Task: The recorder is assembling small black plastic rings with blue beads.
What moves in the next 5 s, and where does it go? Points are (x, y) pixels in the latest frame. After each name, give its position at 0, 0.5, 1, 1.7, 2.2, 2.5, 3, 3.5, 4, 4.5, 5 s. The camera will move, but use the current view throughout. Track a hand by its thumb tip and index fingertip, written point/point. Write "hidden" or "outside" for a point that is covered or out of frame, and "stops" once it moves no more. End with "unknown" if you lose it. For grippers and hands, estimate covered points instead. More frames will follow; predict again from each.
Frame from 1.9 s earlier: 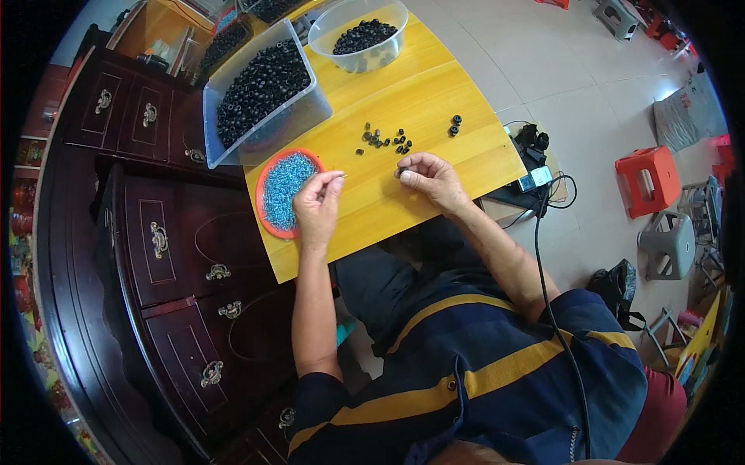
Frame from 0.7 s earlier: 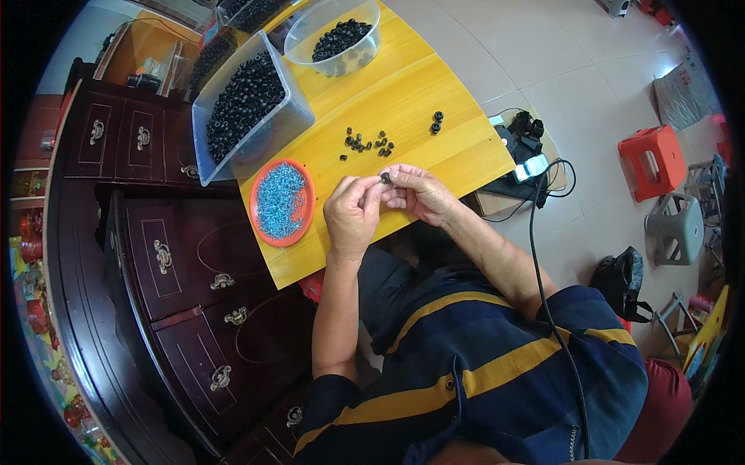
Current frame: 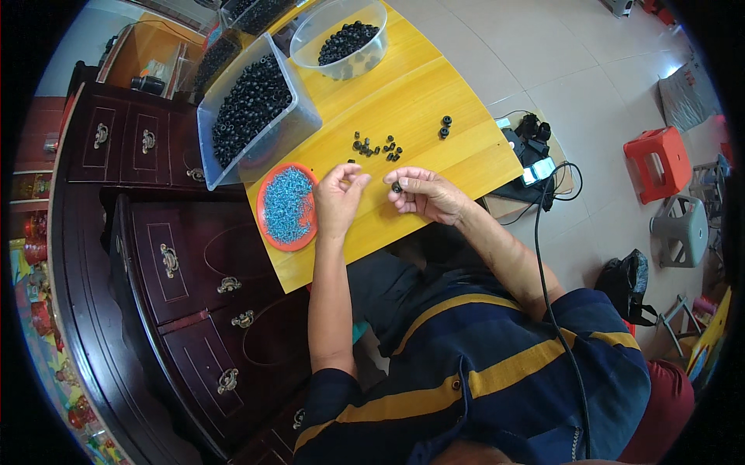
small black plastic ring: (397, 187) (393, 191) (389, 190) (385, 198) (386, 199) (388, 203) (388, 200) (387, 197) (386, 200) (387, 210) (392, 210)
tiny black plastic insert: (350, 162) (359, 176) (370, 193) (379, 204) hidden hidden hidden hidden hidden hidden hidden
left hand: (371, 179)/(365, 172) (355, 166)/(351, 160) (366, 193)/(366, 186) (378, 207)/(376, 201) (382, 207)/(379, 203) (386, 212)/(383, 208) (384, 208)/(380, 207) (383, 204)/(378, 203) (384, 210)/(379, 204) (391, 222)/(392, 204) (396, 218)/(396, 205)
right hand: (403, 179)/(390, 183) (399, 182)/(387, 186) (395, 185)/(386, 184) (393, 191)/(386, 193) (392, 193)/(390, 194) (392, 197)/(389, 199) (395, 197)/(389, 197) (394, 191)/(389, 193) (390, 193)/(388, 195) (391, 203)/(395, 198) (398, 202)/(401, 200)

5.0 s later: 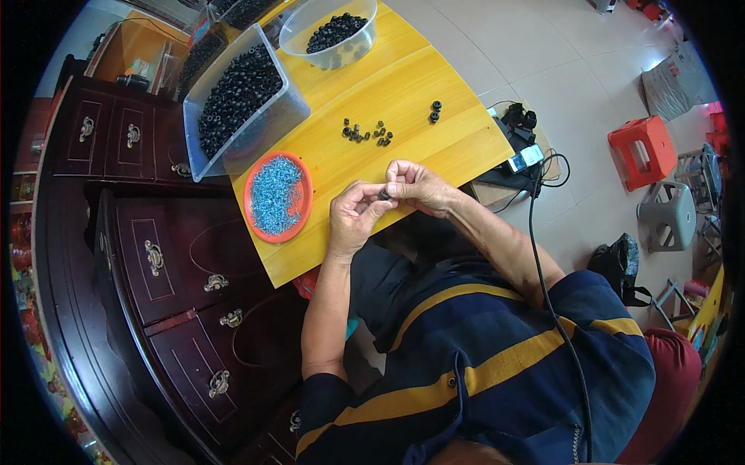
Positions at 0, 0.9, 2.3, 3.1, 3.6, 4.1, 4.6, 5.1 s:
small black plastic ring: (384, 194) (385, 197) (389, 192) (385, 227) (388, 231) (384, 219) (420, 158) (430, 144)
left hand: (389, 202)/(388, 189) (392, 201)/(388, 193) (392, 199)/(388, 184) (393, 233)/(383, 215) (397, 238)/(385, 221) (386, 228)/(383, 212) (347, 212)/(343, 204) (298, 199)/(295, 197)
right hand: (390, 185)/(393, 184) (388, 190)/(390, 187) (397, 181)/(394, 183) (391, 219)/(393, 214) (395, 226)/(396, 218) (391, 216)/(394, 211) (424, 153)/(421, 147) (451, 118)/(450, 110)

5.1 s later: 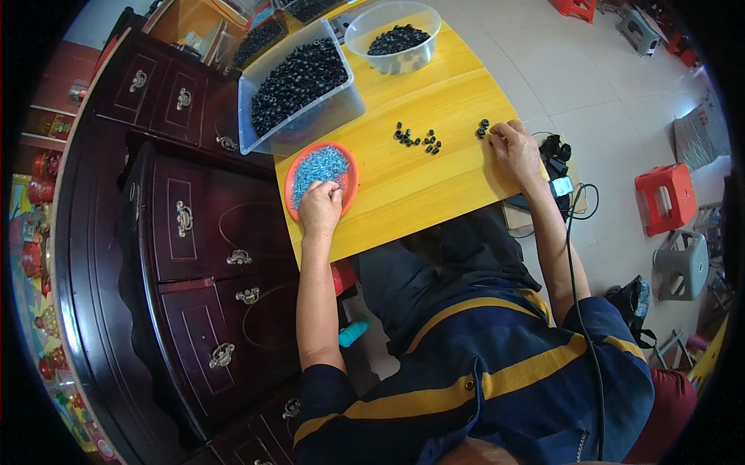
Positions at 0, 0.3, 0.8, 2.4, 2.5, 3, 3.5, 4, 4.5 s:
small black plastic ring: (475, 158) (482, 152) (493, 140) stops
left hand: (339, 190)/(336, 188) (339, 190)/(337, 189) (346, 188)/(343, 186) (388, 209)/(389, 201) (387, 209)/(388, 200) (368, 205)/(373, 199) (378, 225)/(379, 219) stops
right hand: (496, 138)/(495, 131) (476, 146)/(474, 137) (414, 185)/(415, 180) (395, 204)/(396, 204) (395, 205)/(396, 204) (393, 203)/(394, 201) (348, 194)/(347, 186) (407, 138)/(406, 132) (402, 139)/(408, 131)

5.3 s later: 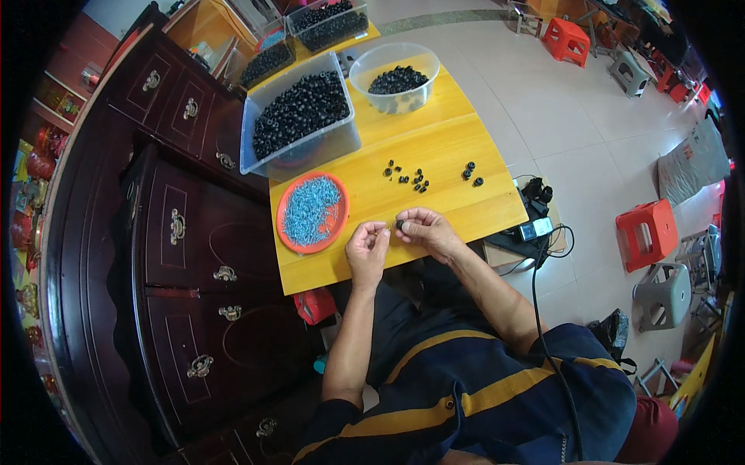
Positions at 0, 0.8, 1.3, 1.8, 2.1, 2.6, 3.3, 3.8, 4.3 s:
small black plastic ring: (399, 224) (399, 227) (414, 234) (440, 199) (437, 202) (428, 195) (419, 207) (410, 219) (410, 223)
left hand: (385, 230)/(385, 227) (397, 234)/(395, 229) (410, 232)/(405, 223) (424, 196)/(423, 187) (423, 199)/(418, 197) (430, 226)/(430, 220) (407, 226)/(404, 219) stops
right hand: (404, 225)/(399, 218) (403, 223)/(397, 221) (423, 229)/(413, 225) (449, 200)/(438, 191) (446, 201)/(435, 194) (436, 195)/(427, 190) (427, 207)/(419, 201) (419, 217)/(411, 212) (417, 221)/(410, 217)

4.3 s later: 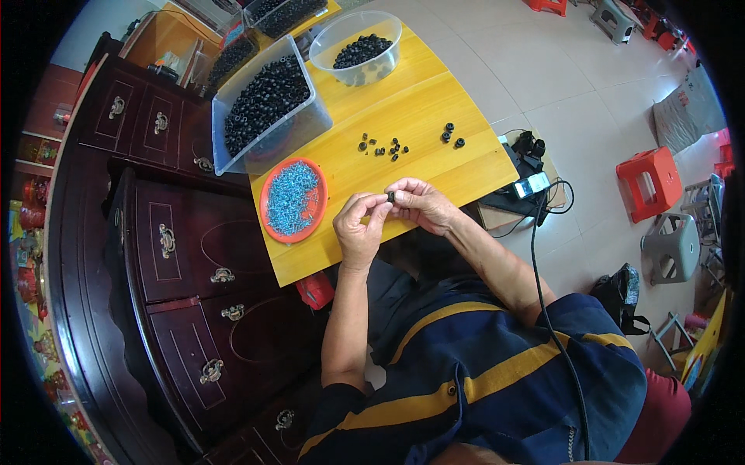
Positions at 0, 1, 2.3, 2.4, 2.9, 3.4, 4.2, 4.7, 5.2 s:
small black plastic ring: (391, 196) (391, 209) (387, 206) (389, 206) (388, 206) (384, 211) (420, 171) hidden hidden
left hand: (386, 202)/(383, 198) (397, 221)/(394, 203) (387, 212)/(386, 203) (388, 212)/(386, 202) (389, 212)/(386, 201) (386, 217)/(384, 208) (388, 222)/(384, 214) (380, 229)/(378, 224) (359, 231)/(358, 227)
right hand: (399, 193)/(391, 190) (398, 205)/(398, 199) (392, 202)/(394, 200) (393, 200)/(395, 199) (395, 201)/(395, 199) (389, 207)/(391, 205) (421, 173)/(421, 167) (435, 163)/(435, 159) (435, 148)/(436, 141)

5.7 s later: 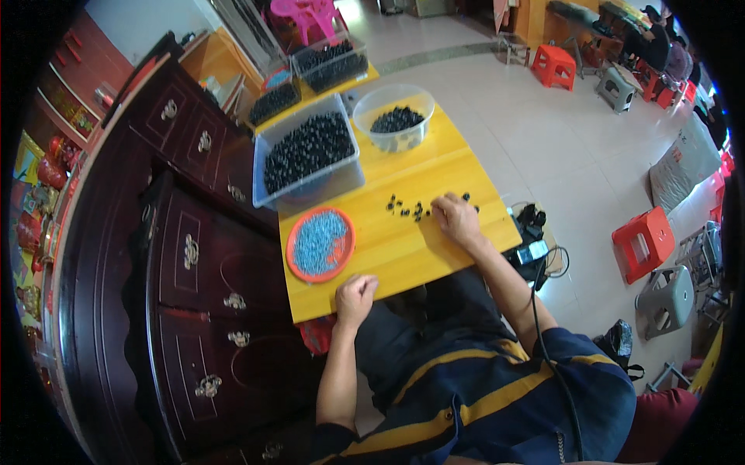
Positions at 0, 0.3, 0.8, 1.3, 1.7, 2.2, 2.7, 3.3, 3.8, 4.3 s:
small black plastic ring: (405, 213) (405, 213) (401, 221) (396, 230) (396, 240) (400, 239) (410, 239) (412, 249) (412, 245) (412, 240)
left hand: (374, 281)/(373, 280) (375, 279)/(373, 278) (374, 281)/(373, 279) (340, 263)/(338, 261) (338, 254)/(337, 252) (341, 245)/(338, 245) (391, 246)/(391, 240) (405, 253)/(403, 249) (406, 240)/(404, 235) (398, 208)/(399, 200)
right hand: (437, 208)/(436, 206) (423, 201)/(422, 200) (390, 209)/(392, 207) (398, 231)/(400, 226) (399, 242)/(398, 236) (399, 242)/(398, 236) (414, 241)/(411, 233) (412, 252)/(410, 246) (418, 246)/(411, 242) (417, 240)/(407, 235)

